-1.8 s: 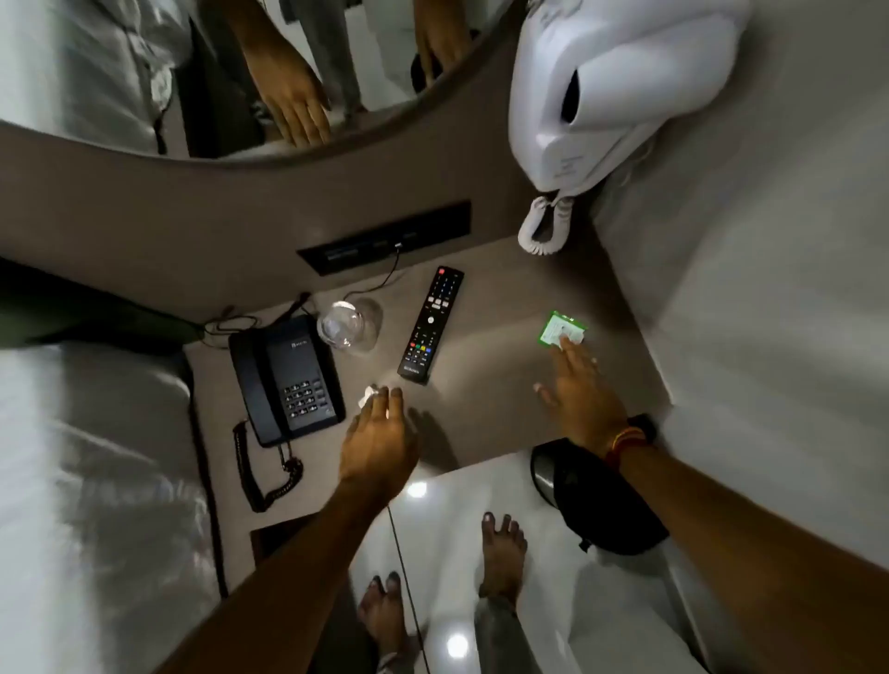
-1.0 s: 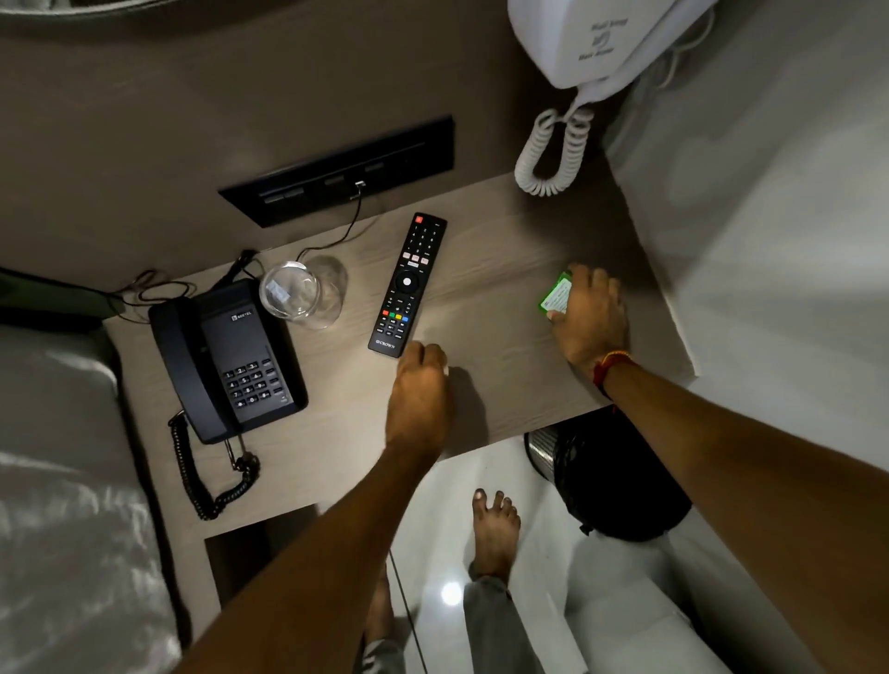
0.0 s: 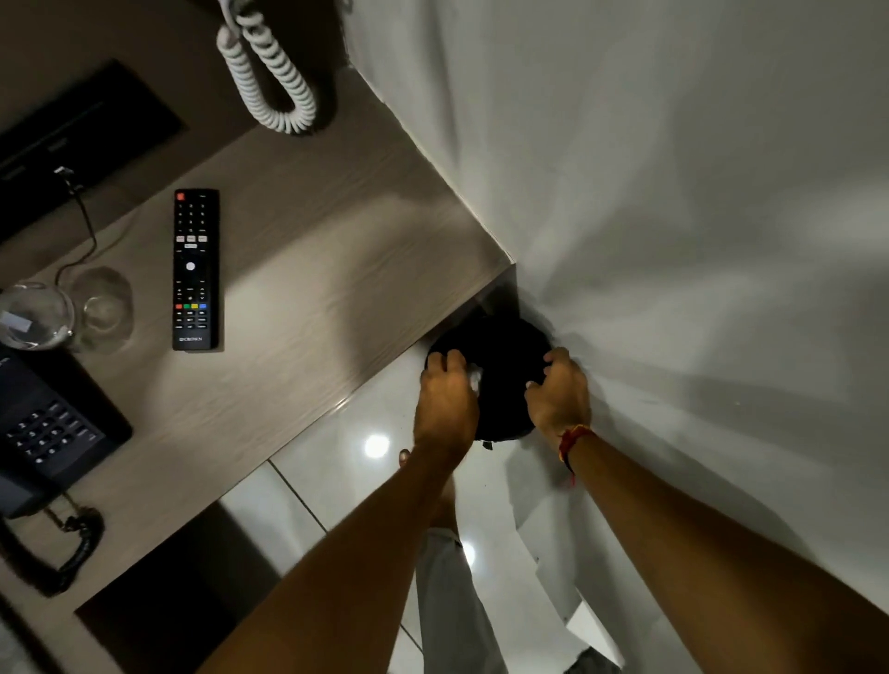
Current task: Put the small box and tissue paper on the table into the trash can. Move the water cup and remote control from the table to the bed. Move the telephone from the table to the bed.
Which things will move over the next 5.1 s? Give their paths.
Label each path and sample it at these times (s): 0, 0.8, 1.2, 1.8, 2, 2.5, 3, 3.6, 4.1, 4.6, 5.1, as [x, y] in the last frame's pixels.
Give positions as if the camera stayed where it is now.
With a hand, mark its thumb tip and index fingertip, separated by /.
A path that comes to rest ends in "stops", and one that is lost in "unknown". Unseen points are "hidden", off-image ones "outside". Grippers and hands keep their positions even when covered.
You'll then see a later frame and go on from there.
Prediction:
clear glass water cup: [36, 317] [36, 317] [27, 314] outside outside outside outside outside hidden hidden hidden
black remote control: [195, 268] [195, 268] [197, 270] [144, 326] outside outside outside outside stops
black corded telephone: [39, 428] [39, 428] [39, 428] [39, 428] [39, 428] [39, 428] [39, 428] [39, 428] outside [13, 412] outside
left hand: [469, 390]/[459, 360] [130, 341]/[68, 341] [92, 320]/outside [35, 376]/outside outside outside outside outside outside outside outside
right hand: [532, 385]/[545, 359] [223, 301]/[272, 263] [144, 277]/[217, 229] [103, 346]/[141, 283] outside outside outside outside outside outside/[39, 382] outside

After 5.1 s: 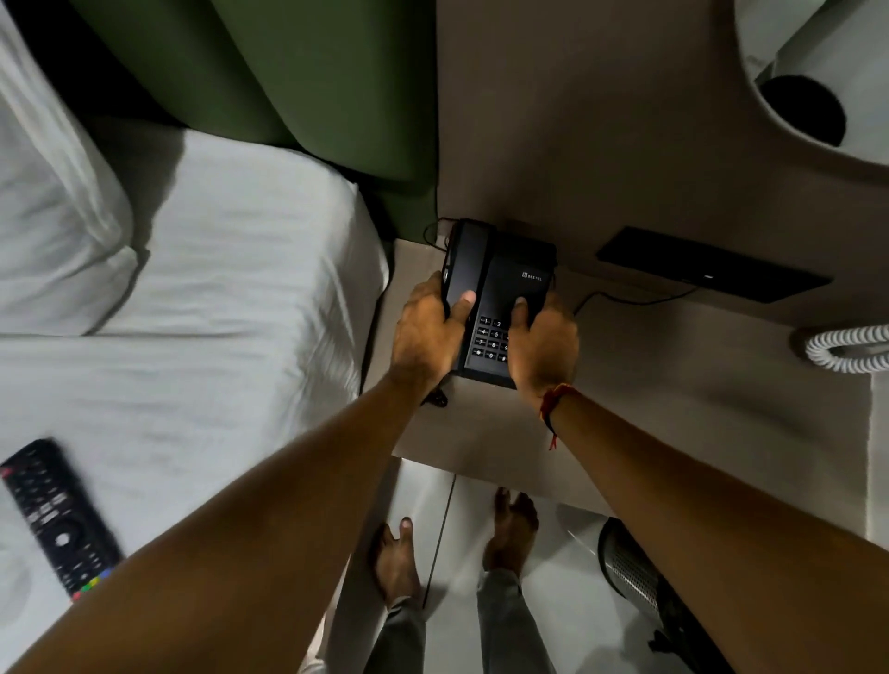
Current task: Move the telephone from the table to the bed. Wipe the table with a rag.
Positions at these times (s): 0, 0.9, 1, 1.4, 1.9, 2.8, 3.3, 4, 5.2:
black corded telephone: [496, 303] [233, 278] [232, 280] [206, 286] [213, 289] stops
folded red rag: hidden hidden hidden hidden hidden outside outside outside [491, 353]
left hand: [473, 286]/[451, 283] [120, 245]/[146, 264] [120, 246]/[146, 266] [203, 216]/[174, 178] outside/[852, 494] outside outside outside [442, 405]/[429, 371]
right hand: [522, 295]/[533, 299] [242, 268]/[264, 277] [245, 265]/[263, 277] [317, 260]/[343, 248] outside outside outside outside [461, 362]/[471, 321]

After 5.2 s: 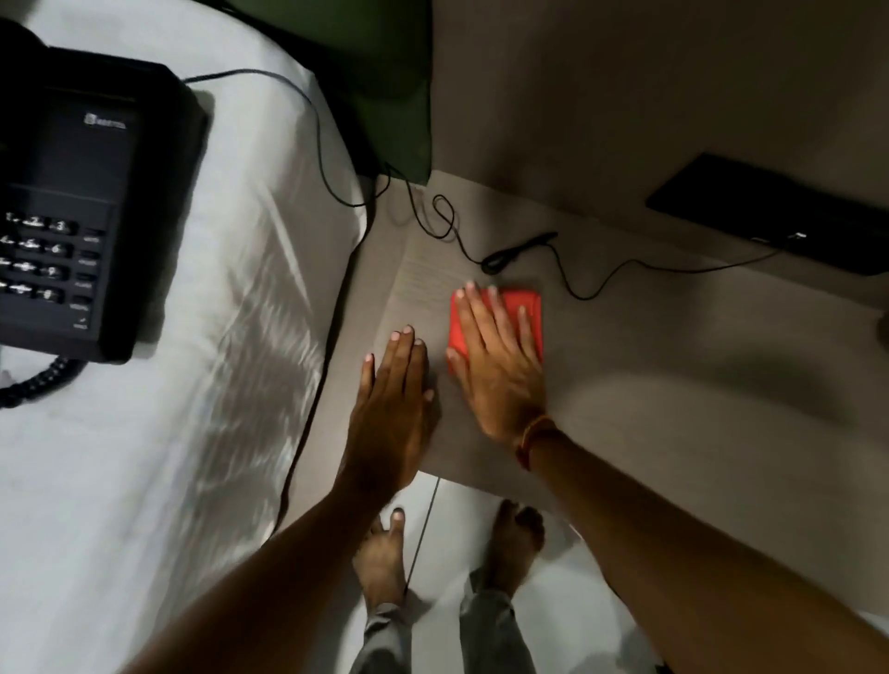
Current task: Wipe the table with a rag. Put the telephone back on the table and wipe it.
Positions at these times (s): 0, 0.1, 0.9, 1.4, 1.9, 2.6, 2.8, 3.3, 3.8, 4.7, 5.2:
black corded telephone: [69, 202] [69, 202] [69, 202] [69, 202] [69, 202] [69, 202] [69, 202] [69, 202] [76, 202] [419, 295] [479, 348]
folded red rag: [497, 327] [517, 269] [658, 397] [774, 381] [872, 378] outside [711, 471] [651, 462] stops
left hand: [431, 391]/[416, 347] [435, 386]/[419, 341] [572, 408]/[556, 357] [636, 433]/[605, 365] [655, 439]/[609, 367] [653, 427]/[614, 366] [611, 417]/[607, 371] [507, 385]/[511, 302] outside [391, 217]/[336, 230] [486, 298]/[426, 289]
right hand: [457, 337]/[473, 284] [474, 290]/[491, 235] [607, 406]/[641, 356] [717, 401]/[759, 356] [813, 364]/[856, 332] [827, 468]/[887, 449] [638, 466]/[682, 425] [570, 414]/[598, 355] [81, 146]/[188, 88] [424, 256]/[514, 204] [500, 319]/[563, 290]

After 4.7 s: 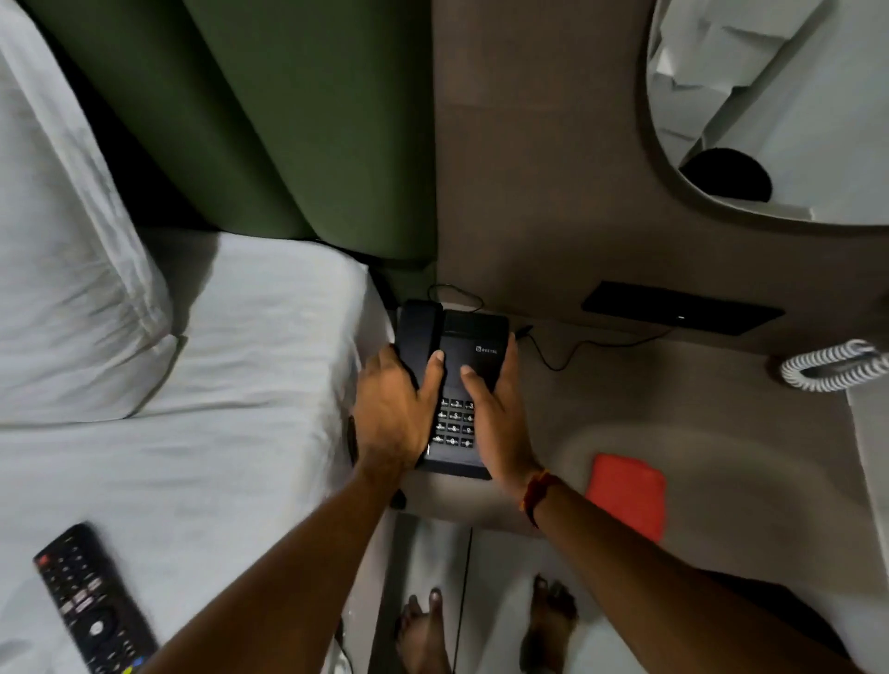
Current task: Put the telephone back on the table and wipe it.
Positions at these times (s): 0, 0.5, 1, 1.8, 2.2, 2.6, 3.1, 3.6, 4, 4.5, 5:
black corded telephone: [451, 389] [491, 422] [495, 391] stops
folded red rag: [626, 496] [626, 496] [626, 496] [630, 492] [607, 420] [556, 337] [523, 405] [536, 370] [489, 381] [488, 444] [610, 493]
left hand: [439, 349]/[401, 358] [491, 386]/[449, 385] [495, 368]/[453, 356] [483, 492]/[435, 439] [482, 481]/[430, 433] [483, 472]/[435, 424] [485, 476]/[434, 429] [490, 476]/[436, 425] [479, 470]/[434, 423] [474, 478]/[434, 431] [493, 487]/[446, 452]
right hand: [458, 367]/[501, 331] [503, 399]/[541, 374] [520, 378]/[542, 357] [600, 520]/[623, 466] [640, 414]/[606, 399] [554, 352]/[563, 319] [518, 439]/[509, 398] [541, 375]/[535, 364] [486, 414]/[471, 369] [492, 480]/[468, 442] [599, 535]/[595, 473]

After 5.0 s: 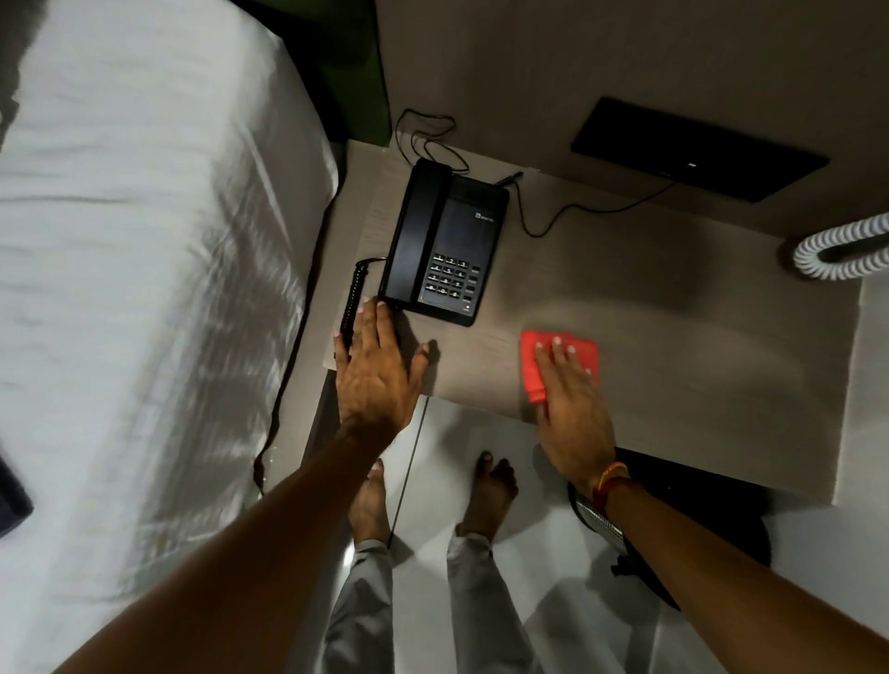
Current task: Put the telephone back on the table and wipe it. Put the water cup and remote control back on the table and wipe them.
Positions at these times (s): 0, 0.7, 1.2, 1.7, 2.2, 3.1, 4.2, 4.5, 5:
clear glass water cup: hidden outside outside outside [322, 221] [625, 268] [621, 271] stops
black remote control: [10, 500] [10, 500] [10, 500] outside [485, 265] [724, 310] [791, 292] stops
folded red rag: [560, 366] [556, 376] [556, 376] [556, 376] [556, 376] [556, 376] [618, 350] [677, 335] [691, 322]
left hand: [424, 344]/[375, 302] [143, 314]/[76, 242] outside outside [384, 269]/[306, 185] [628, 306]/[607, 246] [603, 356]/[594, 341] [651, 366]/[665, 338] [624, 311]/[608, 248]
right hand: [539, 408]/[546, 343] [264, 343]/[242, 268] outside outside [457, 280]/[481, 277] [678, 320]/[715, 318] [672, 339]/[627, 364] [692, 328]/[677, 316] [712, 320]/[707, 311]

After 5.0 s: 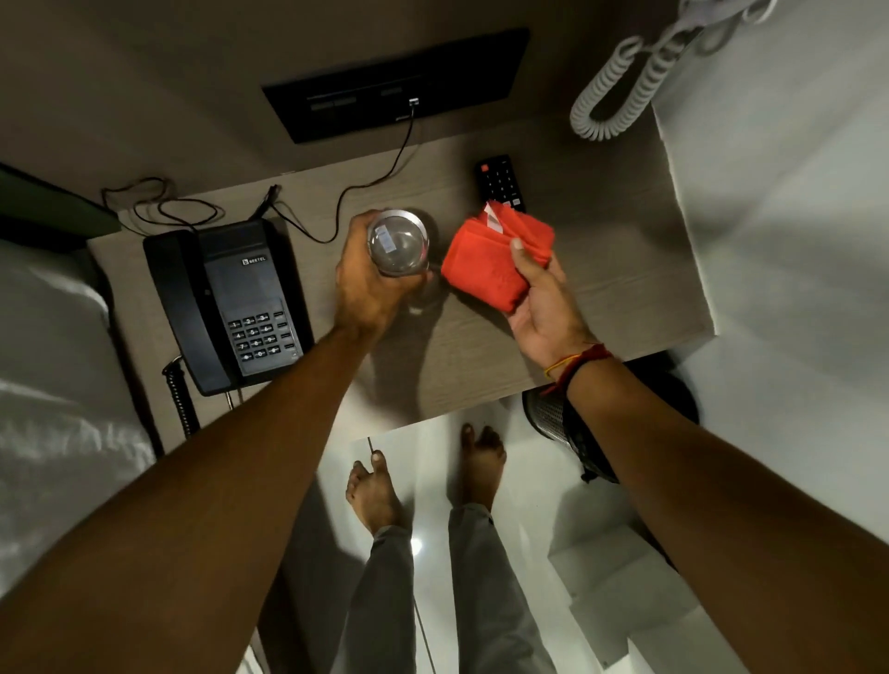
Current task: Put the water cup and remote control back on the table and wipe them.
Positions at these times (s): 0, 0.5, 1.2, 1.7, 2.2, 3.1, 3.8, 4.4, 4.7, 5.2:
clear glass water cup: [399, 243] [402, 254] [367, 302] [392, 294] [364, 252] stops
black remote control: [503, 195] [503, 195] [503, 195] [503, 195] [503, 195] [535, 215] [565, 224] [511, 222] [553, 232] [517, 231]
folded red rag: [497, 257] [415, 208] [432, 310] [389, 262] [517, 258] [550, 217] [538, 152] [537, 276] [534, 156] [572, 283]
left hand: [433, 280]/[387, 225] [386, 233]/[420, 232] [362, 305]/[391, 273] [426, 314]/[410, 275] [400, 284]/[350, 233] [514, 216]/[512, 227] [521, 222]/[547, 224] [461, 225]/[506, 232] [499, 233]/[526, 233] [473, 247]/[497, 245]
right hand: [511, 247]/[510, 234] [444, 236]/[412, 183] [452, 334]/[425, 293] [428, 312]/[381, 264] [525, 238]/[528, 222] [549, 217]/[558, 218] [540, 191]/[526, 155] [551, 276]/[539, 257] [552, 194]/[546, 161] [579, 258]/[568, 251]

